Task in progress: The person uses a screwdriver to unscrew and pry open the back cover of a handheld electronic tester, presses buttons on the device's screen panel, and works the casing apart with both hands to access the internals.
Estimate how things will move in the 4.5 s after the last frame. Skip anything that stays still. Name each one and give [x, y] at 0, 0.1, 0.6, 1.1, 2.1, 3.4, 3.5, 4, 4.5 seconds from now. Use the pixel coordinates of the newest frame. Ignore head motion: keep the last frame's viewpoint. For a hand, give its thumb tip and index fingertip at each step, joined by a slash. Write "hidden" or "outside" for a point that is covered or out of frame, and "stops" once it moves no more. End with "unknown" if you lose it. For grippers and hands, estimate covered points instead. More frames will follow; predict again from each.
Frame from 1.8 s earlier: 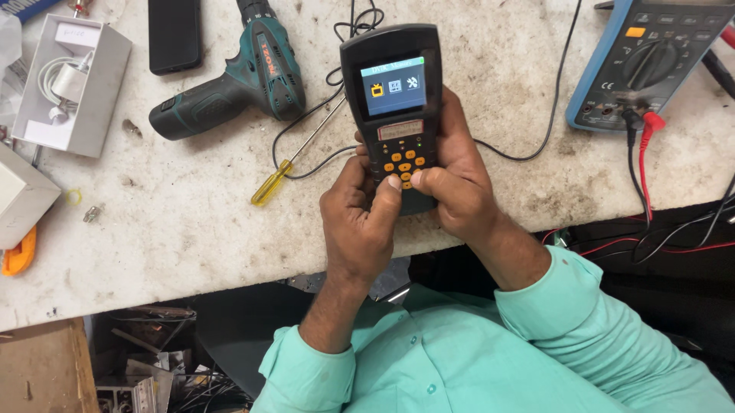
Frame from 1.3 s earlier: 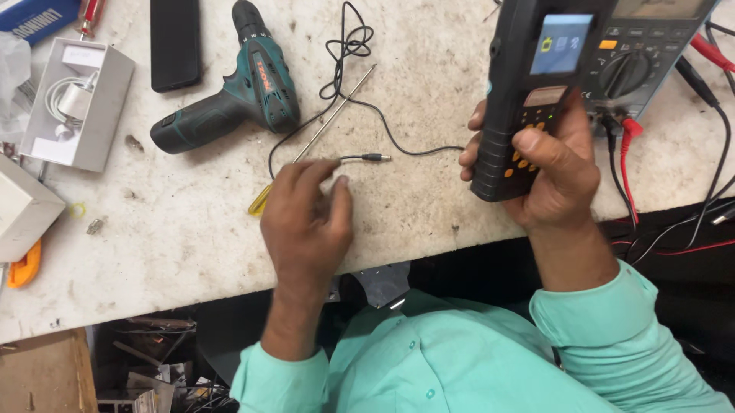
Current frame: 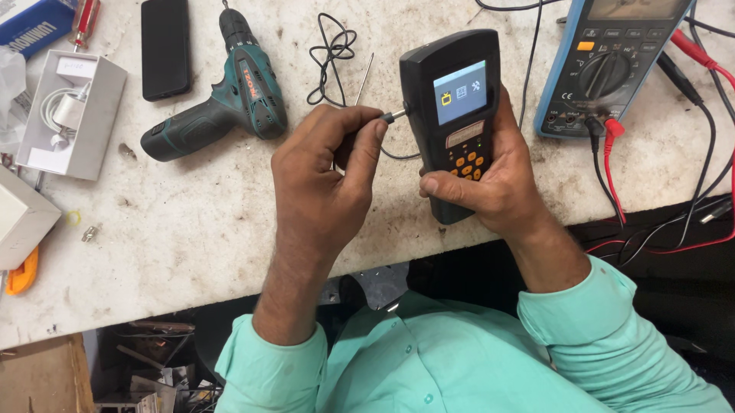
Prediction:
black handheld tester with orange buttons: [457, 126] [453, 128] [439, 132] [444, 125] [429, 133] stops
thin black cable with barrel plug: [388, 118] [388, 119] [376, 124] [371, 111] stops
left hand: [380, 126]/[377, 117] [378, 128]/[374, 117] [378, 134]/[372, 107] [400, 190]/[390, 166] [418, 206]/[404, 166] stops
right hand: [427, 183]/[456, 92] [421, 185]/[455, 90] [413, 193]/[443, 88] [430, 182]/[450, 84] [462, 207]/[457, 77] stops

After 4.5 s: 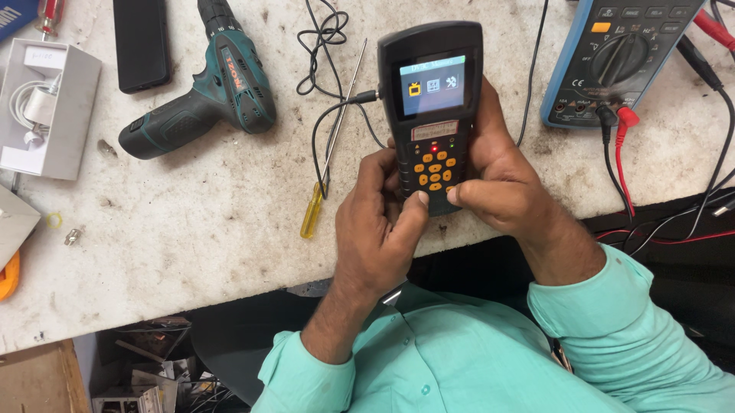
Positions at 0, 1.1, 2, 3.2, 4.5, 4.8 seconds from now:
black handheld tester with orange buttons: [433, 119] [427, 128] [432, 124] [438, 123] [436, 98] [438, 102]
long yellow-handled screwdriver: [333, 141] [333, 141] [333, 141] [333, 141] [209, 254] [302, 316]
left hand: [419, 199]/[401, 154] [418, 186]/[407, 159] [431, 205]/[407, 160] [426, 205]/[409, 160] [167, 316]/[130, 314] [111, 370]/[166, 321]
right hand: [467, 201]/[456, 63] [458, 201]/[459, 72] [446, 179]/[451, 81] [451, 192]/[445, 89] [485, 106]/[412, 101] [488, 112]/[418, 108]

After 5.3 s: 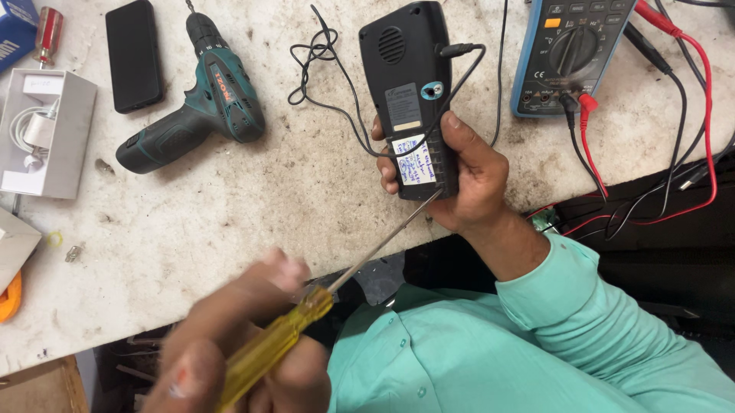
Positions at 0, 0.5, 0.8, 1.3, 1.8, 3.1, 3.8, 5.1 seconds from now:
black handheld tester with orange buttons: [411, 101] [418, 98] [423, 98] [426, 101] [432, 100] [432, 99] [428, 94] [394, 130]
long yellow-handled screwdriver: [335, 286] [316, 266] [320, 253] [342, 246] [374, 245] [357, 247] [214, 191] [308, 154]
left hand: [243, 289]/[208, 230] [268, 290]/[184, 245] [279, 332]/[211, 297] [285, 319]/[234, 295] [314, 338]/[305, 317] [242, 269]/[277, 246] [201, 231]/[173, 234] [309, 217]/[304, 199]
right hand: [457, 111]/[391, 109] [464, 115]/[410, 96] [463, 111]/[411, 99] [430, 146]/[411, 98] [434, 142]/[415, 94] [439, 140]/[416, 100] [436, 129]/[413, 99] [401, 185]/[387, 107]

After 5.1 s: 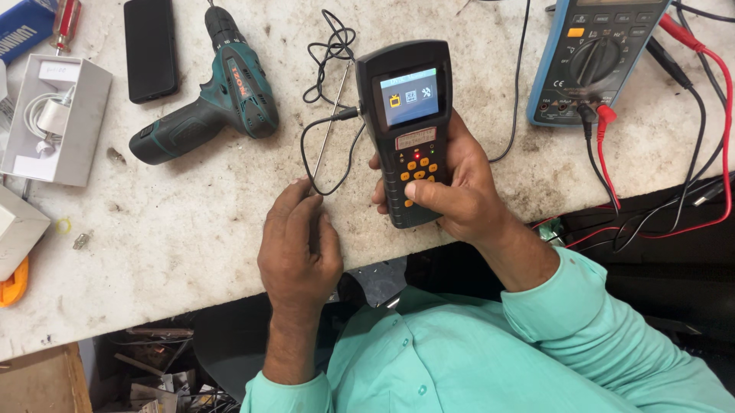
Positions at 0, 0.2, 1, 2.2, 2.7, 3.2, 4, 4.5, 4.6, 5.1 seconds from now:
thin black cable with barrel plug: [346, 114] [346, 114] [346, 114] [346, 114] [346, 114] [346, 114] [345, 108] [311, 85] outside outside
left hand: [320, 216]/[316, 198] [322, 215]/[318, 198] [324, 216]/[317, 197] [324, 216]/[318, 199] [323, 216]/[319, 202] [323, 217]/[318, 203] [337, 113]/[335, 112] [298, 74]/[299, 78] outside [357, 43]/outside
right hand: [415, 188]/[405, 110] [427, 182]/[407, 105] [416, 200]/[412, 100] [415, 198]/[409, 99] [413, 200]/[408, 100] [412, 200]/[407, 101] [402, 199]/[404, 117] stops

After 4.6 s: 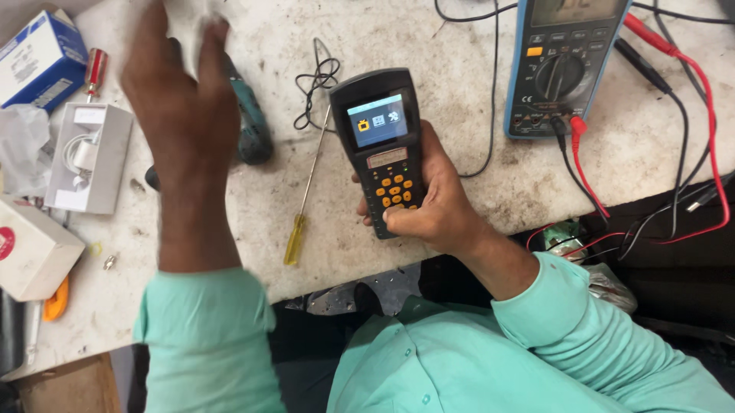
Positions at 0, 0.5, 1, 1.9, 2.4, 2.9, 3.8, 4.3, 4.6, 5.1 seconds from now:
black handheld tester with orange buttons: [384, 154] [383, 156] [382, 161] [392, 150] [383, 151] [390, 155] [424, 142] [434, 140] [430, 143] [422, 152]
long yellow-handled screwdriver: [308, 187] [308, 187] [308, 187] [308, 187] [308, 187] [308, 187] [288, 239] [338, 300] [332, 300] [338, 302]
left hand: [235, 41]/[217, 34] [319, 82]/[297, 36] [357, 184]/[338, 141] outside outside outside [239, 300]/[234, 278] [297, 330]/[288, 313] [285, 341]/[274, 325] [287, 321]/[291, 302]
right hand: [388, 215]/[383, 137] [387, 216]/[384, 137] [389, 220]/[385, 142] [391, 205]/[384, 129] [388, 201]/[378, 127] [400, 211]/[385, 132] [456, 168]/[387, 125] [477, 151]/[385, 134] [468, 161]/[384, 137] [447, 184]/[378, 143]

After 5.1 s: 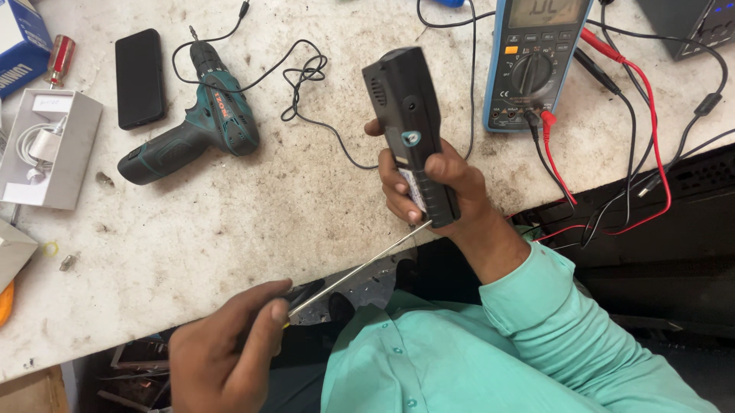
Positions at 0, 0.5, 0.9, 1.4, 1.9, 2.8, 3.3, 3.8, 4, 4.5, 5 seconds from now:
black handheld tester with orange buttons: [413, 135] [412, 133] [398, 141] [389, 143] [392, 143] [394, 149] [396, 148] [398, 140] [390, 118] [374, 123] [373, 131]
long yellow-handled screwdriver: [327, 289] [329, 289] [323, 288] [309, 295] [306, 302] [316, 307] [312, 310] [320, 299] [311, 268] [287, 193] [284, 197]
left hand: [275, 309]/[279, 290] [283, 313]/[292, 316] [289, 317]/[282, 313] [265, 328]/[261, 312] [263, 334]/[257, 327] [266, 340]/[268, 340] [250, 328]/[254, 328] [276, 348]/[276, 333] [205, 323]/[196, 321] [273, 224]/[267, 215] [276, 228]/[269, 217]
right hand: [439, 161]/[369, 130] [429, 164]/[366, 130] [413, 169]/[362, 137] [400, 181]/[357, 137] [401, 186]/[357, 140] [410, 192]/[360, 144] [410, 195]/[359, 145] [419, 164]/[362, 141] [418, 125]/[368, 116] [386, 188]/[386, 98] [380, 193]/[383, 107]

